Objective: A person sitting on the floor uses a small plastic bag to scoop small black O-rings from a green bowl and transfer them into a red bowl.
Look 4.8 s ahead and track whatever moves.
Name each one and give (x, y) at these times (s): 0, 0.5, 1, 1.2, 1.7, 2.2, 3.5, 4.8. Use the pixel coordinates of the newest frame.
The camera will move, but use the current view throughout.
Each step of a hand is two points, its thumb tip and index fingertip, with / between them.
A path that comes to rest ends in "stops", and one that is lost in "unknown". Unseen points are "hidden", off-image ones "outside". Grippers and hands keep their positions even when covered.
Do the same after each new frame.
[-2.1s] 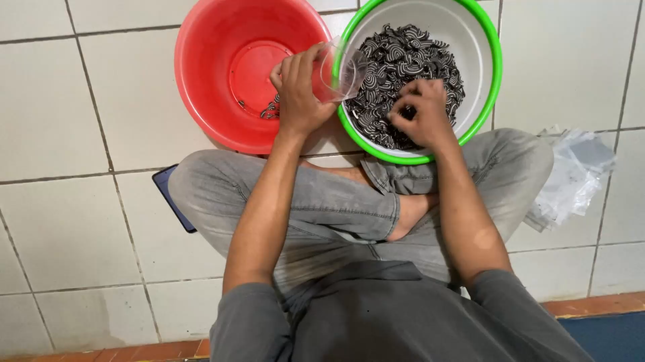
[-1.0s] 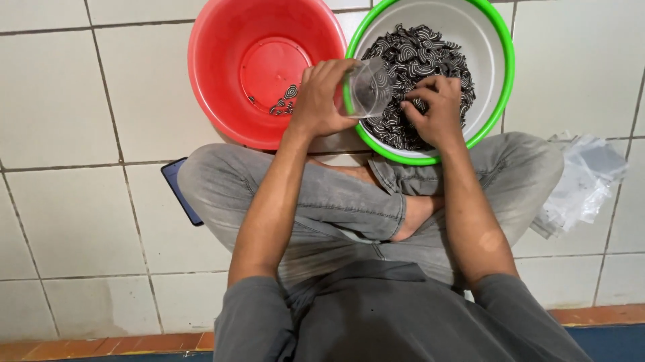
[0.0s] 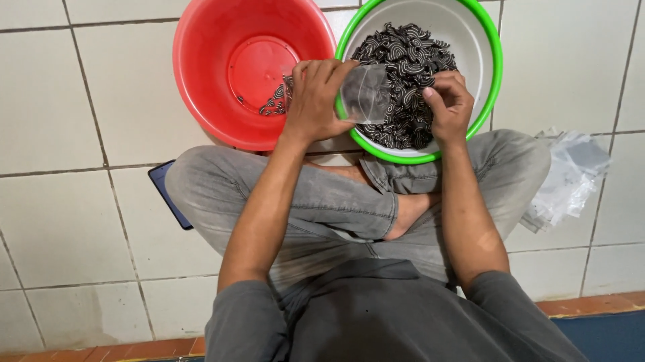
small clear plastic bag: (343, 93) (346, 92) (353, 84) (353, 87) (291, 57) (273, 74) (336, 88) (337, 88)
left hand: (363, 113)/(355, 61) (363, 118)/(361, 59) (365, 108)/(368, 49) (365, 110)/(363, 54) (324, 68)/(282, 32) (282, 82)/(252, 25) (361, 117)/(343, 59) (357, 112)/(338, 57)
right hand: (425, 92)/(428, 91) (414, 100)/(420, 99) (432, 92)/(430, 90) (426, 91)/(424, 78) (471, 81)/(477, 64) (438, 86)/(441, 72) (403, 118)/(400, 110) (417, 99)/(424, 80)

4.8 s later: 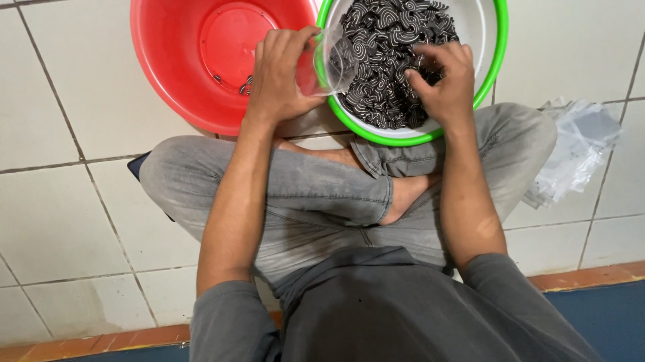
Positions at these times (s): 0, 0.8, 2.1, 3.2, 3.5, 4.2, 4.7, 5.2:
left hand: (342, 90)/(317, 27) (342, 89)/(319, 27) (345, 92)/(319, 29) (338, 88)/(319, 26) (341, 88)/(319, 27) (347, 89)/(322, 28) (347, 101)/(332, 37) (353, 100)/(326, 29)
right hand: (408, 73)/(415, 50) (395, 105)/(395, 96) (410, 66)/(419, 47) (397, 92)/(402, 81) (403, 77)/(406, 58) (394, 80)/(398, 78) (397, 74)/(402, 71) (422, 72)/(422, 60)

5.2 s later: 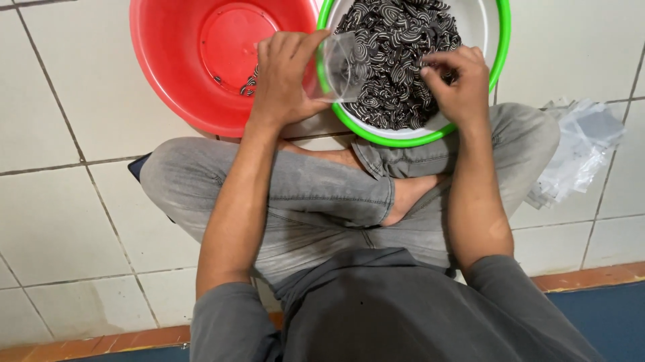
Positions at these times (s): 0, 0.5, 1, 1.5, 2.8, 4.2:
small clear plastic bag: (322, 68) (324, 65) (316, 70) (313, 74) (320, 55) (302, 55)
left hand: (355, 101)/(329, 29) (352, 98)/(326, 27) (349, 99)/(333, 32) (344, 104)/(336, 36) (335, 72)/(309, 18) (330, 74)/(284, 16)
right hand: (425, 72)/(425, 60) (399, 97)/(400, 87) (396, 78)/(400, 74) (387, 84)/(393, 79) (386, 111)/(383, 101) (386, 92)/(397, 79)

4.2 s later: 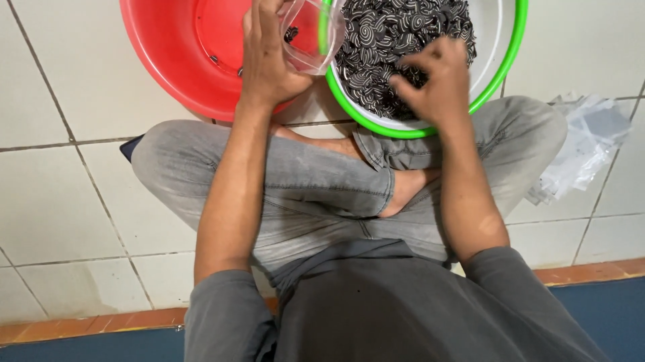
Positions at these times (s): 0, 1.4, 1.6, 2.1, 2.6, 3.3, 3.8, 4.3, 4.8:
left hand: (334, 58)/outside (340, 63)/outside (334, 65)/outside (338, 64)/outside (339, 59)/outside (342, 70)/outside (342, 69)/outside (332, 63)/outside (330, 69)/outside
right hand: (391, 79)/(403, 65) (362, 89)/(373, 62) (365, 88)/(372, 69) (393, 54)/(425, 15) (384, 78)/(387, 75) (383, 79)/(385, 74) (377, 85)/(380, 75) (376, 81)/(381, 75) (380, 74)/(387, 71)

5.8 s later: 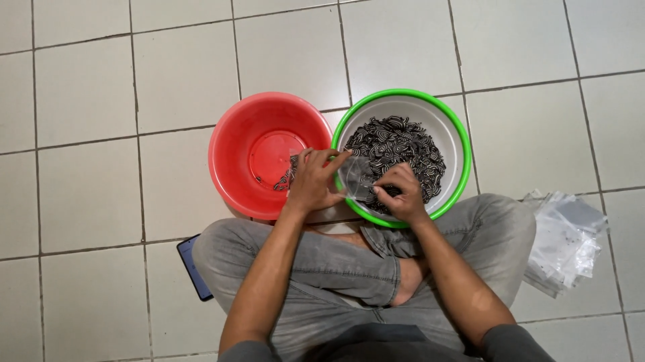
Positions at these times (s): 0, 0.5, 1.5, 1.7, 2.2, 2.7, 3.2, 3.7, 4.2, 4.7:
small clear plastic bag: (335, 176) (334, 175) (324, 153) (321, 153) (321, 155) (326, 163) (386, 213) (402, 254) (400, 270) (406, 272)
left hand: (345, 194)/(351, 153) (345, 191)/(352, 151) (343, 159)/(318, 130) (337, 164)/(315, 132) (344, 166)/(313, 133) (347, 174)/(319, 139) (381, 230)/(395, 188) outside outside (364, 346)/(344, 307)
right hand: (375, 187)/(376, 186) (373, 188)/(372, 185) (383, 176)/(386, 174) (389, 167)/(392, 166) (375, 179)/(386, 170) (391, 173)/(393, 168) (394, 224)/(389, 212) (423, 263)/(416, 244) (421, 291)/(420, 271) (425, 290)/(428, 272)

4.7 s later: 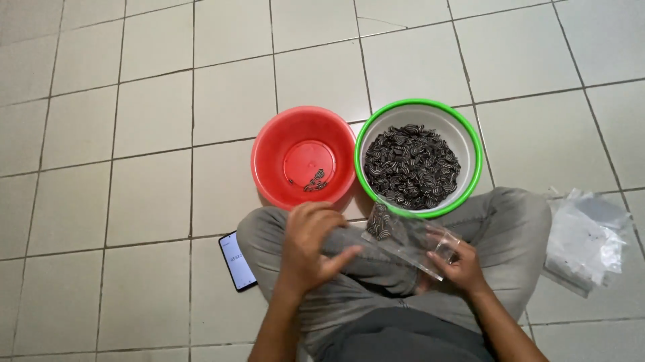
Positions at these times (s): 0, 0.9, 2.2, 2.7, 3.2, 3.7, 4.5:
small clear plastic bag: (408, 238) (404, 238) (399, 236) (400, 235) (391, 209) (368, 174) (343, 172)
left hand: (364, 253)/(349, 224) (282, 210)/(260, 206) (372, 275)/(345, 231) (374, 268)/(348, 226) (390, 241)/(390, 190) (368, 190)/(368, 155) (348, 195)/(342, 157)
right hand: (425, 254)/(427, 237) (419, 251)/(419, 235) (413, 252)/(413, 234) (416, 251)/(415, 232) (410, 223)/(408, 207) (395, 183)/(389, 175) (404, 185)/(409, 183)

